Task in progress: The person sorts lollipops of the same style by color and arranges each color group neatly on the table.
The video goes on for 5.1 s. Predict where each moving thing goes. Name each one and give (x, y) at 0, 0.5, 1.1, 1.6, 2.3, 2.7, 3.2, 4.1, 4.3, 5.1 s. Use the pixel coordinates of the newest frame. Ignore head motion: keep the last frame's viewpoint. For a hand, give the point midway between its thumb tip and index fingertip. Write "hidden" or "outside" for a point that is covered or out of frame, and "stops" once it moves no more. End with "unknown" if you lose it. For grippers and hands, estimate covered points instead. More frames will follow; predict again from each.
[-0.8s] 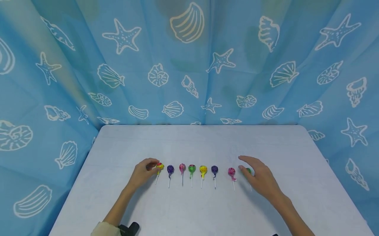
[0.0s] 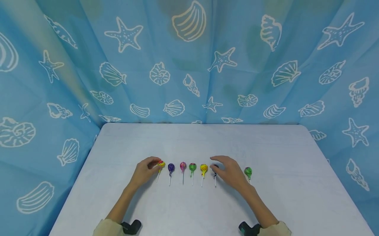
yellow lollipop: (161, 167) (161, 167) (161, 166) (160, 158) (163, 143) stops
yellow lollipop: (204, 170) (204, 170) (204, 170) (204, 170) (204, 170) (204, 170) (203, 170) (199, 157) (195, 153) (177, 138)
left hand: (165, 162) (165, 162) (165, 162) (164, 154) (166, 140) stops
right hand: (213, 161) (207, 163) (205, 165) (206, 165) (205, 166) (206, 166) (205, 165) (202, 153) (198, 149) (181, 134)

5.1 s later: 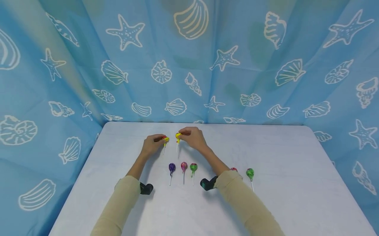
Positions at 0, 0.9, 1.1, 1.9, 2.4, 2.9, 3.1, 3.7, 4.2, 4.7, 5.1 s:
yellow lollipop: (178, 138) (173, 141) stops
left hand: (169, 137) (169, 137) (169, 137) (169, 137) (169, 137) (169, 137) (169, 137) (169, 137) (166, 136) (165, 142) (166, 150)
right hand: (182, 134) (177, 138) (177, 137) (176, 137) (176, 137) (176, 137) (176, 137) (176, 136) (180, 136) (190, 139) (201, 148)

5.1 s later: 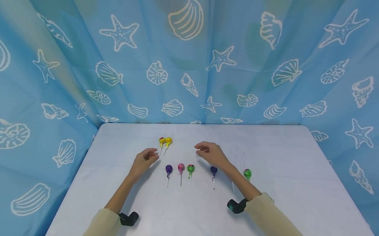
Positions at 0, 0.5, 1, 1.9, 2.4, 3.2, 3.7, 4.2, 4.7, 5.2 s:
purple lollipop: (169, 170) (169, 170) (169, 170) (169, 171) (169, 171) (160, 165) (158, 162) stops
purple lollipop: (214, 171) (214, 171) (214, 171) (213, 171) (213, 171) (214, 171) (212, 169) (193, 158) (172, 155) (168, 160)
left hand: (163, 151) (168, 161) (171, 164) (172, 166) (173, 167) (165, 160) (161, 158) stops
right hand: (198, 149) (213, 158) (216, 163) (215, 167) (215, 167) (214, 168) (213, 165) (195, 155) (175, 152) (171, 156)

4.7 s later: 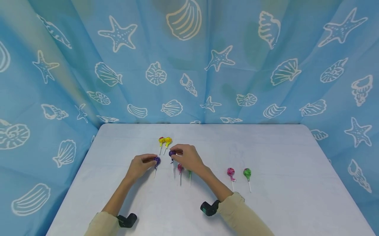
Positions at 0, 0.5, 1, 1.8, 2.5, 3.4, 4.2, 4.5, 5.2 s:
purple lollipop: (172, 155) (167, 159) stops
left hand: (161, 157) (161, 157) (161, 157) (161, 156) (161, 155) (176, 157) (186, 161) (186, 162) (186, 165)
right hand: (175, 152) (170, 155) (168, 157) (167, 157) (172, 154) (204, 148) (234, 163) (234, 166) (231, 168)

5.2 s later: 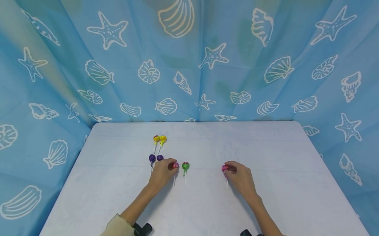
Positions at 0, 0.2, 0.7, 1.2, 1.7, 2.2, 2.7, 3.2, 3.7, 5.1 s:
pink lollipop: (176, 167) (175, 168) (159, 175) (148, 179) stops
pink lollipop: (224, 169) (224, 169) (224, 169) (223, 169) (216, 167) (194, 169) (170, 181) (157, 183) stops
left hand: (181, 163) (180, 165) (165, 172) (155, 175) stops
right hand: (226, 166) (226, 166) (226, 166) (224, 166) (217, 164) (197, 167) (174, 178) (161, 180) stops

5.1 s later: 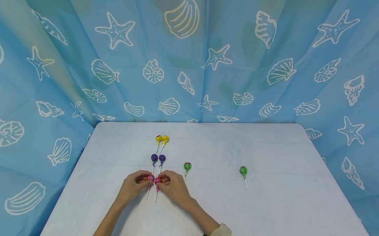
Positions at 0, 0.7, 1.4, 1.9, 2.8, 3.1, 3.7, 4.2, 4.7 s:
green lollipop: (187, 167) (187, 167) (187, 167) (187, 167) (187, 167) (187, 167) (188, 167) (188, 165) (183, 148)
left hand: (156, 175) (157, 174) (155, 169) (164, 163) (189, 160) (192, 160) (192, 162) (192, 160) (187, 145)
right hand: (162, 178) (162, 178) (169, 173) (184, 165) (225, 160) (236, 161) (244, 165) stops

